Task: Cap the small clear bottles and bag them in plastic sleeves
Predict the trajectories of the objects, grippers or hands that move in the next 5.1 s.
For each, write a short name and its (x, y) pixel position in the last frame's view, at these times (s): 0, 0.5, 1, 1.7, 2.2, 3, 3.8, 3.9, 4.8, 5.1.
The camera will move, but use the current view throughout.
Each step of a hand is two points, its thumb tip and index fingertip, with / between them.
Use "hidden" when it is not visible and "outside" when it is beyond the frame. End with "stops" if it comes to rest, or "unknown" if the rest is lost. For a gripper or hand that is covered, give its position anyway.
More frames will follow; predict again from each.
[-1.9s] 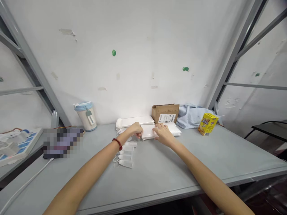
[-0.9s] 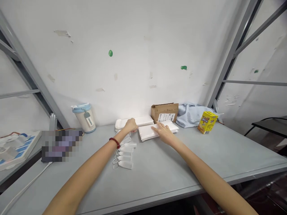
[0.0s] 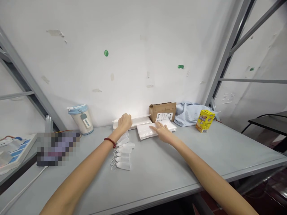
white bubble mailer sleeve: (133, 118) (135, 123) (138, 125) (149, 131) (149, 135) (150, 139) (154, 136) stops
left hand: (129, 119)/(130, 121) (135, 127)/(136, 129) (116, 126)/(117, 125) (130, 133)/(130, 130) (134, 135)/(134, 136) (134, 137)/(126, 142) (119, 131)/(118, 133) (117, 133)/(116, 134) (114, 136)/(115, 138) (120, 137)/(121, 138)
right hand: (163, 134)/(150, 126) (150, 129)/(144, 118) (154, 129)/(144, 123) (150, 136)/(137, 128) (146, 146)/(133, 131) (142, 147)/(133, 135) (146, 138)/(142, 127) (146, 138)/(143, 126) (146, 140)/(142, 128) (144, 141)/(141, 129)

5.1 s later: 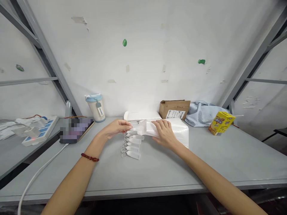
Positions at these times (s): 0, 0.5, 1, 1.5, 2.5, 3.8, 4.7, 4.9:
small clear bottle: (139, 137) (139, 137) (139, 137) (140, 137) (136, 134) (145, 130) hidden hidden
left hand: (132, 127)/(132, 129) (137, 129)/(138, 128) (130, 139)/(131, 139) (132, 140)/(133, 140) (132, 130)/(130, 131) (143, 131)/(144, 133) (128, 141)/(129, 139) (128, 142)/(128, 141)

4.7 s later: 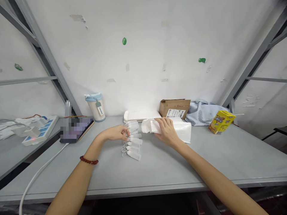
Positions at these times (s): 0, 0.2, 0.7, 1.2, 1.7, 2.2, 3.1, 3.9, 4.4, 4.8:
white bubble mailer sleeve: (167, 130) (167, 131) (166, 130) (166, 132) (166, 131) (162, 132) (161, 133) (162, 133) (162, 131) (162, 129)
small clear bottle: (135, 136) (135, 135) (139, 128) (145, 130) hidden hidden hidden hidden hidden hidden
left hand: (129, 140)/(129, 138) (129, 142)/(129, 141) (133, 129)/(131, 130) (144, 131)/(145, 131) (147, 133)/(148, 133) (146, 132)/(144, 131) (146, 134)/(146, 136) (146, 136)/(146, 143) (145, 133)/(150, 133) (143, 126)/(145, 123)
right hand: (157, 131)/(154, 120) (156, 131)/(154, 120) (156, 132)/(153, 121) (154, 135)/(150, 124) (153, 135)/(150, 124) (152, 136)/(149, 122) (151, 136)/(149, 124) (151, 136)/(149, 125) (153, 135)/(150, 123) (156, 130)/(152, 120)

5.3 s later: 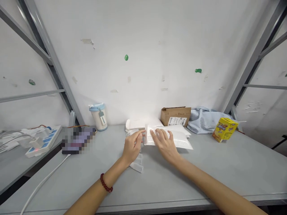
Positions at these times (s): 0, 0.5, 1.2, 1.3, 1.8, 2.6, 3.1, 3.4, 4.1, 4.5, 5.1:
white bubble mailer sleeve: (167, 137) (169, 136) (172, 128) stops
white bubble mailer sleeve: (143, 123) (143, 123) (143, 123) (143, 123) (143, 123) (144, 123) (144, 119) (145, 118) (158, 131) (160, 140) (168, 147)
left hand: (142, 135)/(146, 130) (145, 137)/(152, 132) (157, 130)/(153, 131) (155, 129)/(152, 131) (143, 124)/(145, 124) (140, 126)/(142, 128) (139, 118)/(141, 120) (140, 119)/(141, 120) (136, 129)/(136, 125) (140, 137)/(142, 132) (147, 139)/(144, 144)
right hand: (159, 138)/(152, 132) (158, 137)/(153, 134) (164, 134)/(159, 131) (164, 134)/(159, 130) (170, 131)/(164, 131) (173, 134)/(168, 136) (173, 134)/(169, 136) (169, 132)/(166, 133) (163, 135)/(156, 130) (154, 148)/(149, 133) (153, 155)/(144, 138)

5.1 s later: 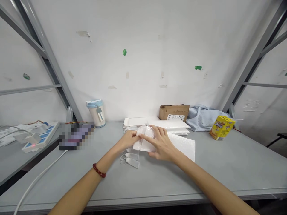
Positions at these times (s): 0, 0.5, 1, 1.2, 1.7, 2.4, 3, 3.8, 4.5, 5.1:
white bubble mailer sleeve: (165, 144) (168, 144) (169, 143) (169, 143) (169, 143) (169, 144) (170, 148) stops
small clear bottle: hidden hidden (134, 131) (134, 131) (132, 130) (141, 133) hidden hidden hidden hidden
left hand: (144, 136)/(141, 141) (136, 128)/(132, 136) (131, 132)/(129, 131) (136, 136)/(133, 132) (129, 126)/(127, 126) (137, 131)/(138, 131) unknown
right hand: (150, 151)/(141, 134) (152, 142)/(146, 130) (155, 138)/(150, 127) (155, 139)/(150, 127) (155, 141)/(150, 128) (155, 141)/(150, 128) (154, 145)/(148, 131) (153, 146)/(147, 134) stops

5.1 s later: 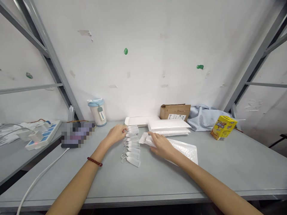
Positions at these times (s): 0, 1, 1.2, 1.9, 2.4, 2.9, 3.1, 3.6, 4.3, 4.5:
small clear bottle: (134, 131) (135, 132) (137, 132) (147, 141) hidden hidden hidden hidden hidden hidden
small clear bottle: (133, 128) (133, 128) (133, 128) (133, 128) (133, 128) (133, 128) (133, 128) (133, 128) (142, 139) (146, 141)
left hand: (125, 132)/(128, 132) (128, 132)/(127, 134) (131, 132)/(129, 134) (144, 141)/(144, 145) (139, 135)/(142, 137) (126, 131)/(127, 130) (127, 131)/(127, 130) (128, 127)/(126, 131) (140, 138)/(138, 141) (143, 139)/(142, 142)

